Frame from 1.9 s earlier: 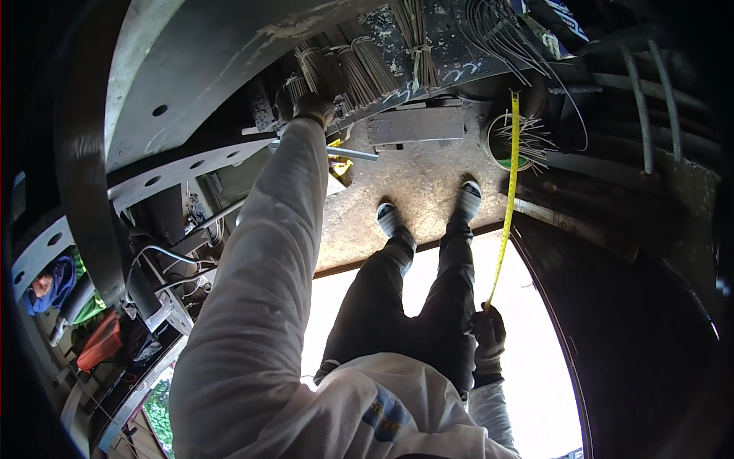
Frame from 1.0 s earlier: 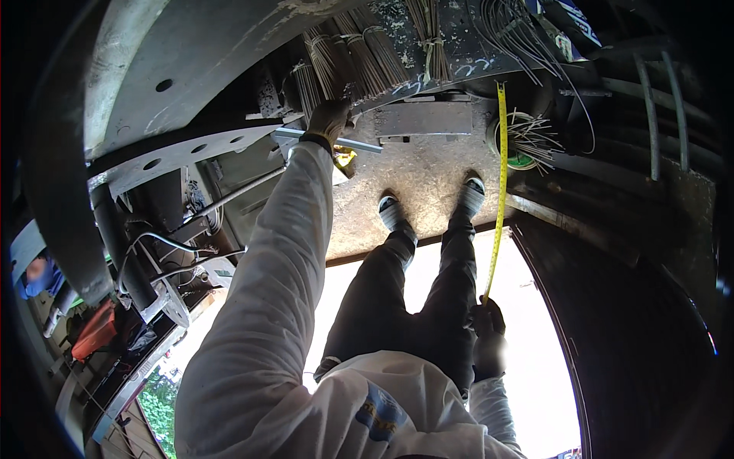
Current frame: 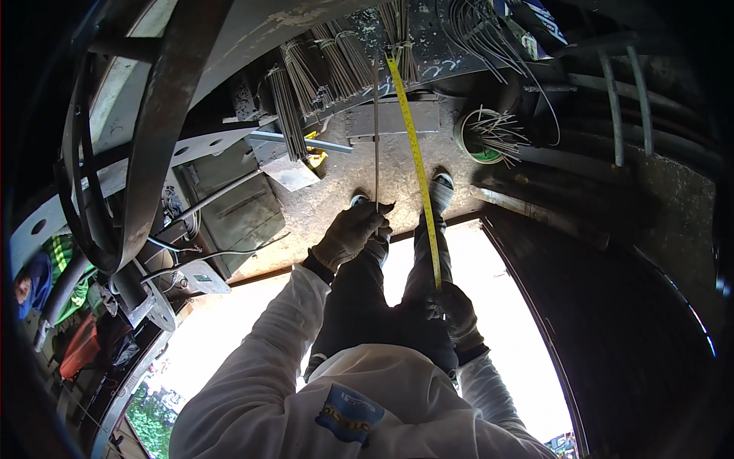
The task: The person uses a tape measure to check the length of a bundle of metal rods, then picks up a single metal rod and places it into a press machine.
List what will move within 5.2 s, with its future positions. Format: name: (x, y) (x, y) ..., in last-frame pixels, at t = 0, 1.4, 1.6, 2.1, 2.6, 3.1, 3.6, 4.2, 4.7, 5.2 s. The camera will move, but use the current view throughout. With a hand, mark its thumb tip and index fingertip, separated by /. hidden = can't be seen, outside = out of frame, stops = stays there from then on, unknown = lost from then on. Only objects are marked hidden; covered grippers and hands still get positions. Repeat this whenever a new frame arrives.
yellow tape measure: (422, 178) (422, 164) (419, 166) (413, 158) (414, 155) (427, 163) (448, 175) (445, 176) (451, 177) (443, 173)
single thin metal rod: (376, 132) (408, 133) (408, 145) (404, 142) (401, 140) (398, 138) (304, 152) (296, 119) (312, 113) hidden
left hand: (378, 218)/(385, 216) (423, 209)/(432, 203) (428, 195)/(437, 185) (431, 187)/(449, 171) (433, 183)/(454, 171) (412, 190)/(421, 187) (317, 181)/(321, 180) (306, 148)/(300, 150) (328, 134)/(334, 131) (290, 152)/(283, 149)
right hand: (441, 296)/(434, 286) (443, 292)/(438, 281) (447, 287)/(444, 272) (450, 290)/(450, 274) (450, 288)/(449, 273) (454, 283)/(447, 272) (454, 289)/(451, 280) (453, 286)/(451, 275) (457, 287)/(452, 280) (454, 281)/(448, 274)

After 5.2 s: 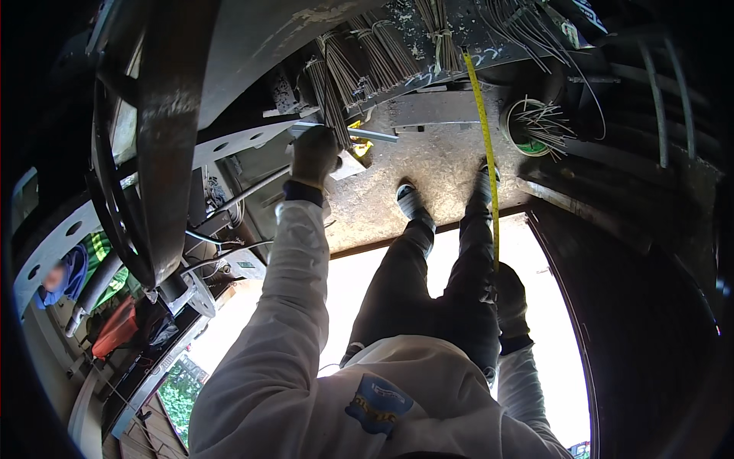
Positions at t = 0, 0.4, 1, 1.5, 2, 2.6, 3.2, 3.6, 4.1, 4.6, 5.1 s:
yellow tape measure: (491, 166) (488, 167) (486, 163) (490, 160) (485, 163) (503, 172) stops
left hand: (335, 143)/(328, 139) (322, 114)/(321, 130) (346, 139)/(345, 145) (336, 133)/(341, 123) (337, 124)/(347, 107) (383, 104)/(383, 96) (372, 108)/(374, 98) (369, 106)/(374, 100) (366, 97)/(370, 98) (366, 101)/(371, 107) (377, 113)/(378, 118)

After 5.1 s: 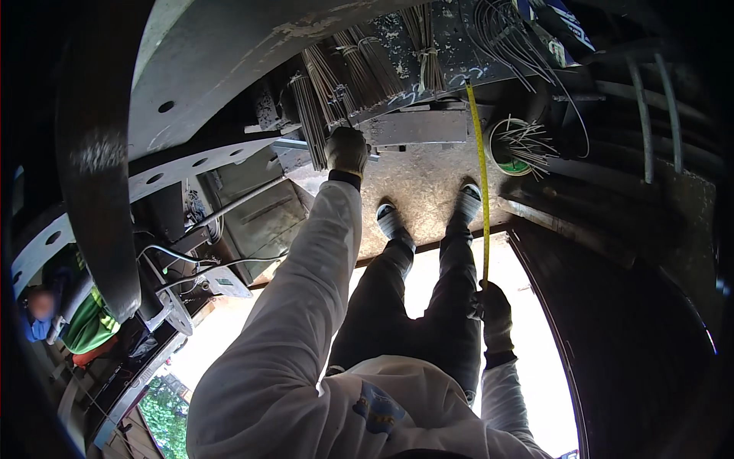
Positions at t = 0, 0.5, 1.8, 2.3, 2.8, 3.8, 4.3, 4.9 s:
yellow tape measure: (484, 187) (479, 187) (461, 204) (448, 200) (471, 208) (474, 202) (475, 205) (450, 164)
left hand: (356, 132)/(357, 137) (339, 108)/(338, 109) (344, 134)/(337, 124) (333, 64)/(321, 59) (336, 101)/(337, 98) (404, 106)/(400, 106) (399, 62)/(395, 50) (409, 257)/(397, 234)
right hand: (482, 294)/(480, 283) (480, 293)/(478, 283) (464, 305)/(464, 296) (460, 302)/(460, 292) (466, 303)/(463, 296) (469, 301)/(470, 292) (472, 300)/(467, 292) (468, 268)/(465, 263)

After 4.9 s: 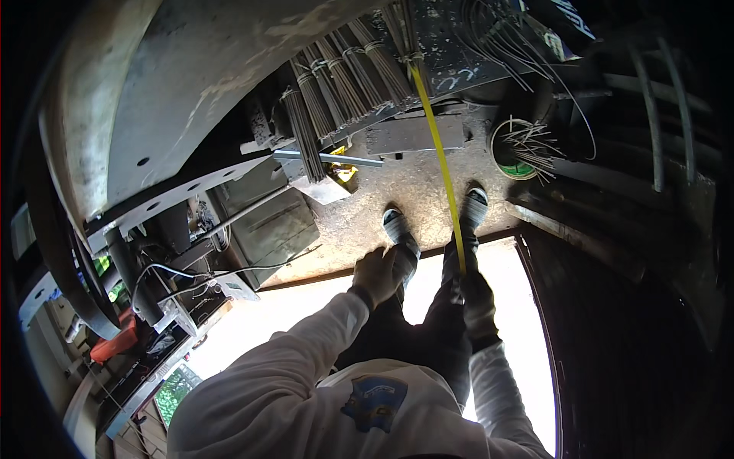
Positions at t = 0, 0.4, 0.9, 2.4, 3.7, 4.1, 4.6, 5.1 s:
yellow tape measure: (445, 172) (382, 113) (395, 155) (393, 187) hidden (396, 237) (367, 162) (340, 93)
tied bundle of metal rods: (409, 56) (409, 56) (409, 56) (409, 56) (409, 56) (409, 56) (409, 56) (406, 29)
left hand: (404, 267)/(394, 243) (392, 290)/(380, 268) (389, 290)/(380, 273) (384, 287)/(383, 283) (414, 270)/(423, 271) (397, 209)/(406, 203) (344, 93)/(337, 68) (426, 48)/(402, 16)
right hand: (463, 279)/(461, 274) (422, 187)/(421, 194) (434, 241)/(431, 241) (427, 275)/(428, 268) (446, 286)/(454, 267) (443, 294)/(460, 272) (440, 301)/(455, 286) (444, 299)/(458, 289)

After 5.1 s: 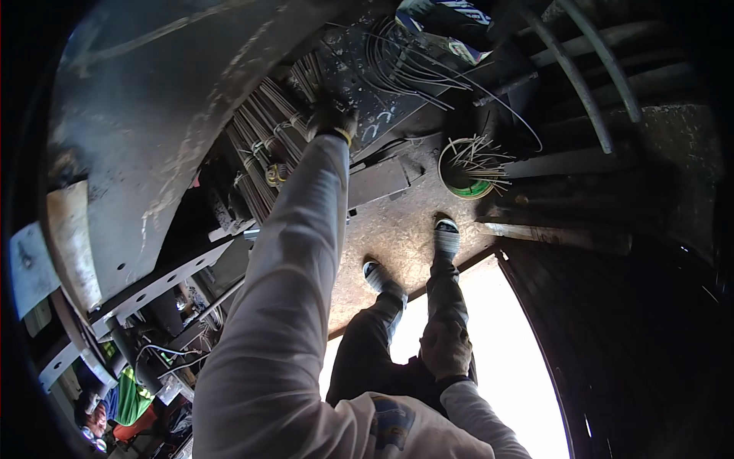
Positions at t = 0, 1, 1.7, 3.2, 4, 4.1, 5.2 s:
tied bundle of metal rods: (318, 92) (343, 256) (313, 407) (226, 432) outside outside (196, 453)
left hand: (344, 103)/(314, 79) (358, 294)/(360, 278) (326, 400)/(324, 376) (197, 415)/(207, 384) (201, 437)/(193, 427) (200, 437)/(191, 428) (185, 452)/(180, 445)
right hand: (422, 338)/(434, 324) (428, 318)/(440, 304) (331, 381)/(332, 369) (272, 417)/(257, 408) (184, 412)/(203, 391) (181, 406)/(203, 386) (233, 359)/(232, 363)

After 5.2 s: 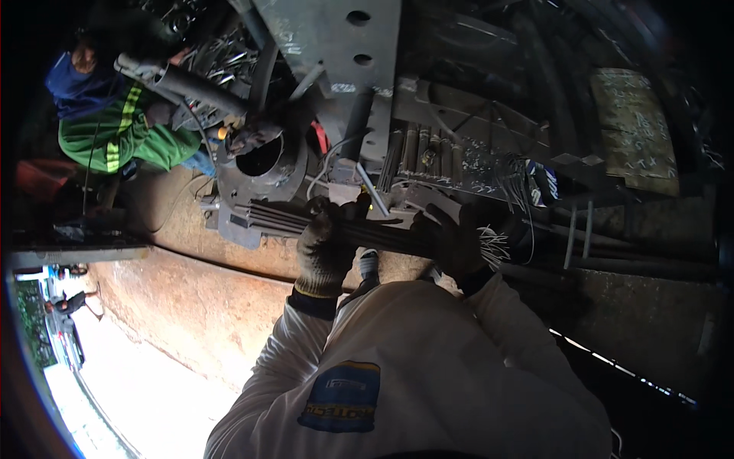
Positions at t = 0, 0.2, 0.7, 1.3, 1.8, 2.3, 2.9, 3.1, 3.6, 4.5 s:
tied bundle of metal rods: (344, 229) (355, 224) (397, 226) (452, 217) (555, 99) (553, 78) stops
left hand: (323, 219)/(329, 209) (335, 216)/(339, 202) (389, 213)/(388, 198) (470, 211)/(470, 204) (439, 242)/(428, 210) (346, 316)/(334, 310) (350, 301)/(342, 293) (351, 308)/(342, 303) (494, 209)/(498, 186) (511, 68)/(515, 51)
right hand: (468, 205)/(429, 207) (449, 205)/(412, 212) (424, 268)/(435, 221) (464, 262)/(468, 243) (580, 167)/(588, 143) (593, 111)/(590, 93) (586, 101)/(587, 87) (598, 98)/(601, 87) (607, 109)/(608, 107) (601, 120)/(608, 112)

